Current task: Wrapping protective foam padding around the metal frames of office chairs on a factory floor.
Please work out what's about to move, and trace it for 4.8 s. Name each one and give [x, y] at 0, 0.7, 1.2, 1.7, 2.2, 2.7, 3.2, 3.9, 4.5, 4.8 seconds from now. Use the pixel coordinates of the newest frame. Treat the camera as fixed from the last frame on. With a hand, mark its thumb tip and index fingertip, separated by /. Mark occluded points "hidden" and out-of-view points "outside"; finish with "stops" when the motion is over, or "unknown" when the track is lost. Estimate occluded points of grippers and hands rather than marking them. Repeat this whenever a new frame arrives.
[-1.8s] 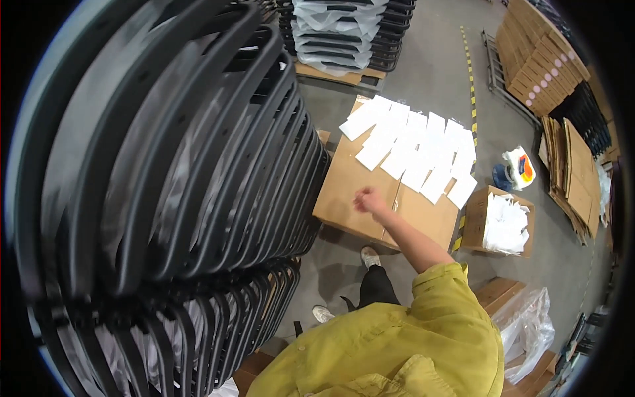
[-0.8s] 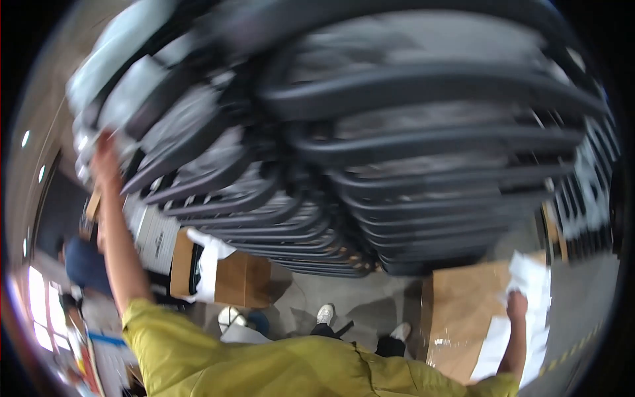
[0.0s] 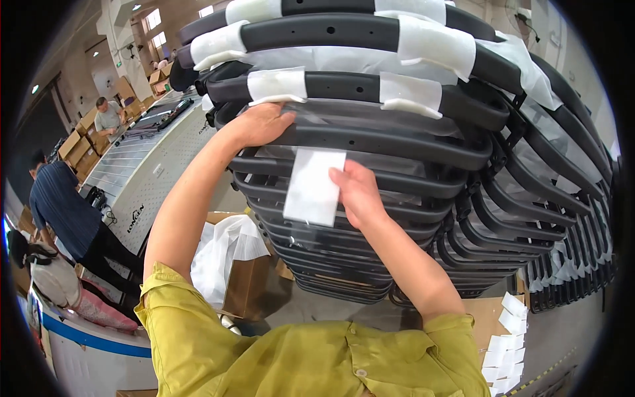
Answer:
white foam sheet: [315, 186] [299, 157] [303, 137] [303, 126] [306, 130] [291, 131] stops
white foam sheet: [506, 337] [506, 337] [506, 337] [506, 337] [506, 337] [506, 337] [504, 340] [505, 329] [379, 186] [372, 175]
left hand: [293, 110]/[288, 104] [294, 115]/[293, 115] [292, 161]/[282, 149] [291, 147]/[297, 118] [300, 138]/[294, 124] unknown
right hand: [330, 170]/[323, 166] [294, 193]/[290, 195] [299, 167]/[294, 174] [306, 136]/[295, 153] [363, 163]/[336, 175] [445, 310]/[439, 310] [487, 343]/[492, 336] [503, 328]/[504, 320] [393, 166]/[383, 161] [382, 181]/[376, 173]

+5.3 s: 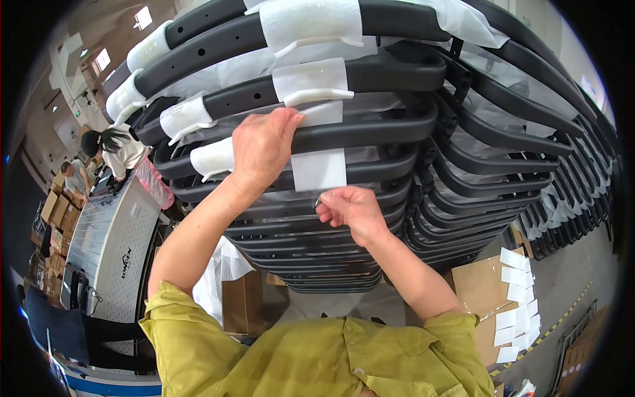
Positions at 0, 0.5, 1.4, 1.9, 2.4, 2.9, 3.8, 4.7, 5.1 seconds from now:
white foam sheet: [319, 159] [331, 139] [314, 130] [316, 131] stops
white foam sheet: [507, 354] [507, 354] [507, 354] [506, 355] [505, 350] [418, 261] [249, 212] [236, 187] [238, 184]
left hand: [301, 122]/[293, 119] [323, 159]/[319, 141] [279, 122]/[274, 109] unknown
right hand: [325, 195]/[322, 201] [332, 180]/[329, 187] [384, 237]/[371, 256] [498, 357]/[500, 365] [497, 354]/[496, 355] [398, 276]/[396, 265] [261, 213]/[259, 209] [246, 204]/[245, 208] [245, 208]/[246, 216]

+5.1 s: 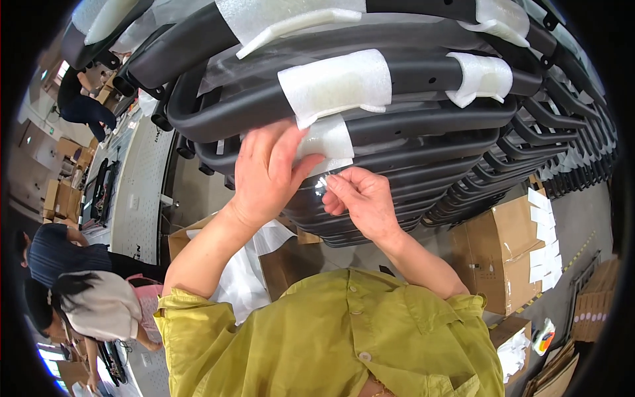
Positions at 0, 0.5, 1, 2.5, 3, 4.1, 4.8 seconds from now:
white foam sheet: [325, 143] [321, 142] [340, 176] hidden [286, 159] stops
white foam sheet: [540, 270] [540, 270] [540, 270] [532, 276] [495, 237] [436, 156] [440, 129]
left hand: [316, 159]/[309, 137] [301, 160]/[294, 130] [289, 128]/[272, 128] [405, 222]/[403, 218] [489, 235]/[485, 228] [425, 120]/[423, 108] [433, 150]/[444, 136]
right hand: [330, 177]/[328, 187] [320, 143]/[313, 160] [377, 236]/[364, 245] [527, 280]/[526, 279] [517, 250]/[517, 247] [431, 175]/[421, 174] [443, 162]/[432, 156]

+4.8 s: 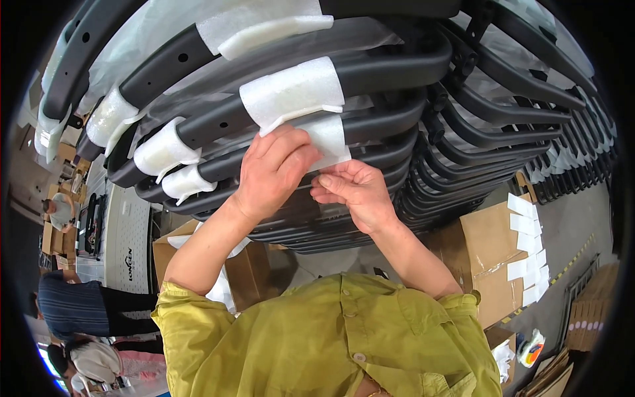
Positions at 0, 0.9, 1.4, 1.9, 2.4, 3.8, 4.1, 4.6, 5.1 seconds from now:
white foam sheet: [322, 142] [258, 152] [307, 122] hidden hidden hidden hidden hidden hidden
left hand: [308, 165]/[311, 151] [308, 155]/[305, 133] [275, 102]/[272, 89] unknown
right hand: [326, 175]/[320, 170] [338, 123]/[319, 150] [384, 248]/[378, 253] [381, 310]/[377, 309] [361, 341]/[358, 340] [287, 363]/[290, 361] [288, 374]/[292, 372] [293, 372]/[297, 370] [404, 337]/[403, 338]

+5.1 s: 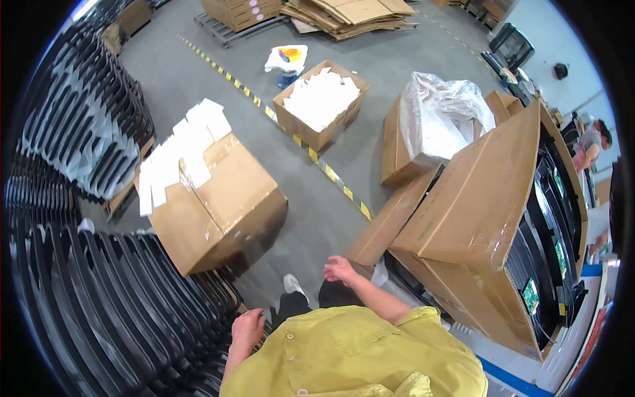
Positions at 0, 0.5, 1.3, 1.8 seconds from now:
cardboard box with plastic liner: [437, 129] [437, 129] [454, 107] [464, 132]
left hand: [265, 319]/[262, 311] [270, 230]/[265, 228] [280, 165]/[278, 167] [293, 178]/[289, 183]
right hand: [326, 265]/[329, 259] [399, 140]/[410, 133] [424, 126]/[426, 133] [455, 134]/[458, 143]

